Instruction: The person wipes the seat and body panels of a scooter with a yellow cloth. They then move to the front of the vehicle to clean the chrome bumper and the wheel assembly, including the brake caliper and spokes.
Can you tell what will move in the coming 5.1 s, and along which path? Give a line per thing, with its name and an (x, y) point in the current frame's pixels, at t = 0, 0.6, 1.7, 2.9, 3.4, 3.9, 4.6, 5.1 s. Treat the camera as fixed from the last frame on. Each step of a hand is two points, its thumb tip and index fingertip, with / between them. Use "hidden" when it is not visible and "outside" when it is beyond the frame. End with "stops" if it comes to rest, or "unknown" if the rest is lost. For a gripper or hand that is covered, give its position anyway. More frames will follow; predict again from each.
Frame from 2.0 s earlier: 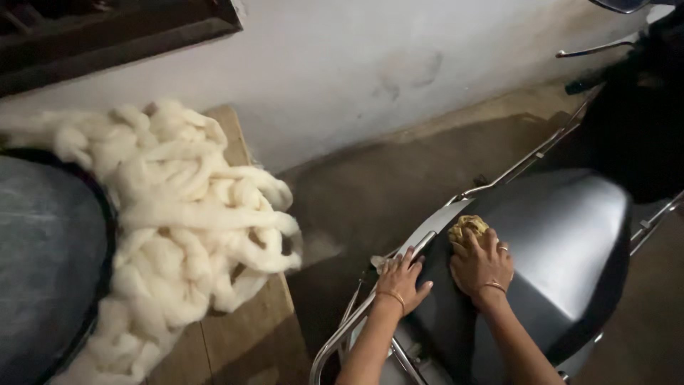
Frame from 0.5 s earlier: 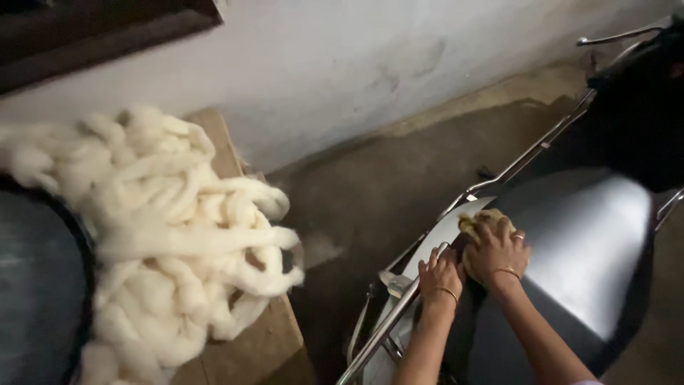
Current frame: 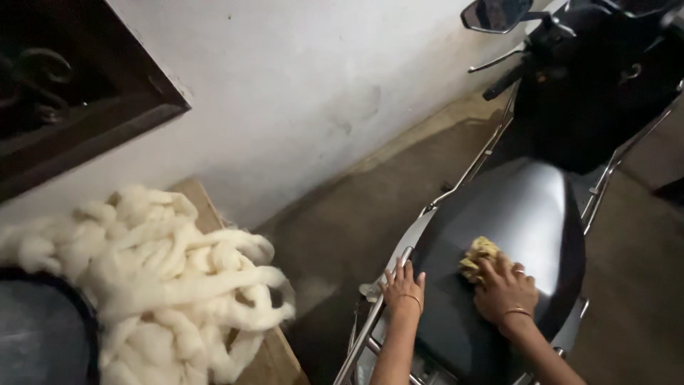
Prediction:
yellow cloth: (480, 259) (462, 295) (480, 266) (474, 240) (481, 221) (481, 225) (474, 276) (494, 258)
left hand: (422, 274)/(406, 260) (430, 278)/(414, 250) (461, 289)/(450, 253) (453, 285)/(458, 247) (445, 288)/(447, 258) (458, 262)/(457, 241) (455, 255)/(458, 231) (470, 270)/(468, 237)
right hand: (480, 287)/(481, 258) (473, 323)/(462, 299) (480, 301)/(483, 262) (464, 261)/(480, 240) (471, 233)/(483, 214) (472, 249)/(485, 227) (459, 293)/(481, 267) (490, 266)/(504, 252)

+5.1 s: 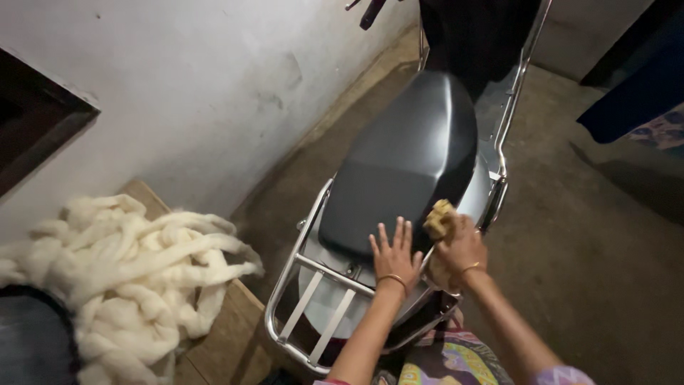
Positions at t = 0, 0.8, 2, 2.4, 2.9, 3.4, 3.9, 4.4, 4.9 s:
yellow cloth: (439, 230) (433, 244) (431, 249) (425, 259) (417, 267) (431, 248) (424, 263) (428, 261) (442, 242)
left hand: (420, 253)/(406, 222) (415, 261)/(411, 231) (402, 251)/(412, 221) (402, 252)/(413, 222) (398, 250)/(408, 220) (395, 255)/(406, 226) (392, 252)/(402, 223) (393, 257)/(402, 227) (395, 260)/(403, 229)
right hand: (438, 240)/(446, 220) (431, 256)/(448, 233) (442, 252)/(432, 231) (424, 275)/(424, 247) (417, 281)/(412, 252) (436, 250)/(432, 227) (417, 274)/(427, 241) (428, 267)/(428, 239) (445, 244)/(447, 218)

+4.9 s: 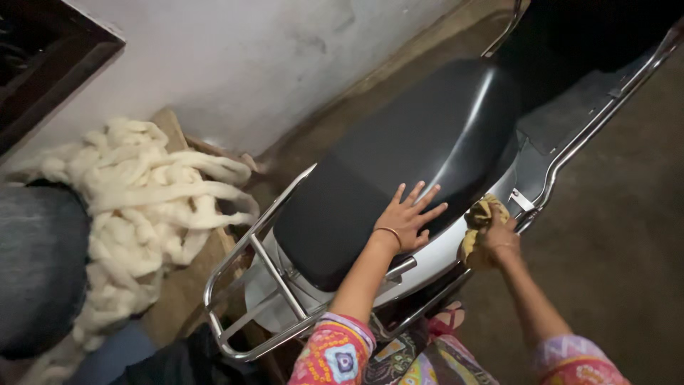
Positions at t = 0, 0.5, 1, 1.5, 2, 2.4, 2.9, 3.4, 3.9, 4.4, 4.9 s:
yellow cloth: (479, 226) (454, 248) (457, 246) (471, 238) (482, 227) (476, 222) (453, 234) (460, 223) (464, 222) (433, 234) (443, 223)
left hand: (426, 234)/(446, 204) (430, 232)/(447, 203) (436, 236)/(449, 204) (433, 241)/(448, 212) (427, 239)/(444, 211) (419, 233)/(436, 204) (436, 209)/(450, 177) (436, 214)/(457, 183) (430, 215)/(453, 185) (428, 214)/(447, 183) (427, 215)/(446, 185)
right hand: (481, 229)/(493, 202) (452, 260)/(462, 229) (460, 259)/(460, 232) (469, 257)/(478, 221) (484, 240)/(492, 202) (479, 228)/(485, 199) (463, 245)/(458, 217) (463, 231)/(472, 204) (463, 233)/(479, 201) (431, 236)/(444, 215) (447, 224)/(458, 205)

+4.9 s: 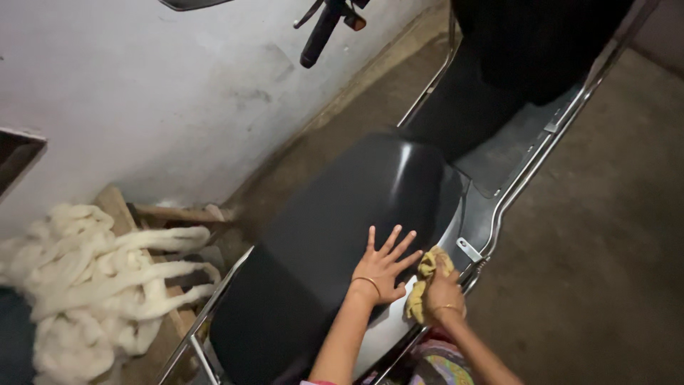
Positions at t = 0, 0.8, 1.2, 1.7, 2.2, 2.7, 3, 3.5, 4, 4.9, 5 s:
yellow cloth: (426, 279) (440, 274) (432, 289) (427, 297) (430, 291) (436, 285) (432, 278) (442, 258) (424, 280) (433, 259) (434, 261)
left hand: (402, 288)/(418, 252) (406, 288)/(422, 252) (407, 285)/(423, 250) (412, 286)/(425, 251) (414, 284)/(426, 250) (414, 285)/(427, 250) (398, 291)/(416, 256) (379, 285)/(398, 253) (427, 314)/(429, 281) (423, 309)/(422, 287) (428, 318)/(428, 290)
right hand: (431, 281)/(440, 256) (436, 270)/(455, 244) (429, 294)/(440, 262) (427, 301)/(433, 271) (437, 287)/(437, 258) (441, 285)/(447, 253) (438, 277)/(447, 246) (446, 253)/(450, 239) (414, 300)/(424, 283) (437, 269)/(428, 247) (437, 277)/(427, 252)

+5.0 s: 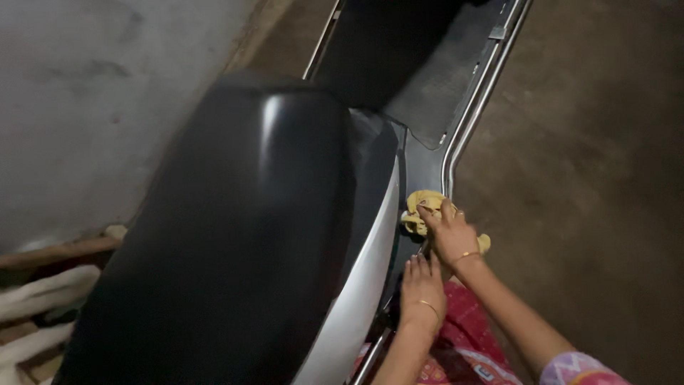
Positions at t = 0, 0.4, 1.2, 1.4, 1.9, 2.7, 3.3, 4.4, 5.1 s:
yellow cloth: (430, 215) (424, 184) (417, 196) (415, 198) (423, 209) (419, 209) (427, 198) (420, 193) (438, 156)
left hand: (436, 285)/(429, 251) (427, 290)/(435, 266) (413, 306)/(423, 282) (410, 306)/(420, 287) (419, 262)/(415, 224) (412, 251)/(407, 220) (376, 208)/(372, 203) (382, 208)/(384, 202) (391, 206)/(392, 214)
right hand: (437, 233)/(418, 207) (437, 196)/(416, 171) (428, 207)/(408, 188) (427, 208)/(408, 189) (429, 225)/(415, 200) (430, 219)/(412, 199) (439, 206)/(419, 185) (429, 210)/(413, 177) (433, 157)/(423, 138)

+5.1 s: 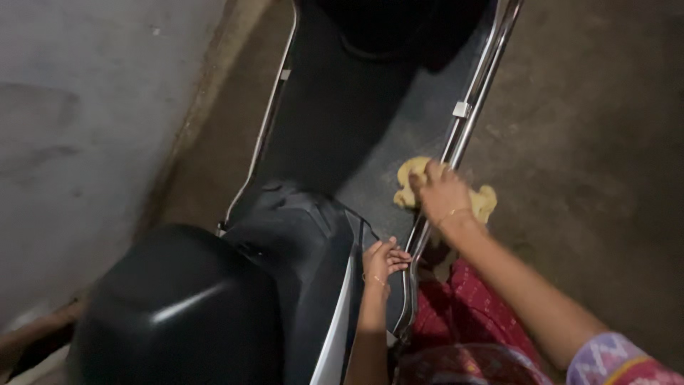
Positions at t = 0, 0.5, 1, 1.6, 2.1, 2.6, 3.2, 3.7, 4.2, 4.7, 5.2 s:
yellow cloth: (433, 188) (424, 178) (425, 187) (417, 161) (400, 168) (406, 142) (393, 133) (402, 114) (396, 100) (430, 85) (416, 86)
left hand: (393, 239)/(396, 247) (396, 239)/(399, 247) (390, 241)/(377, 228) (404, 243)/(383, 227) (409, 220)/(385, 206) (416, 174)/(379, 170) (392, 153)/(359, 155) (395, 148)/(362, 147) (387, 132)/(357, 132) (373, 124)/(345, 123) (374, 116)/(346, 113)
right hand: (428, 190)/(414, 171) (416, 182)/(409, 171) (413, 194)/(402, 178) (417, 172)/(397, 156) (409, 185)/(376, 170) (409, 161)/(376, 149) (394, 146)/(372, 122) (403, 131)/(389, 100) (387, 115)/(368, 97) (426, 100)/(409, 71) (411, 91)/(399, 69)

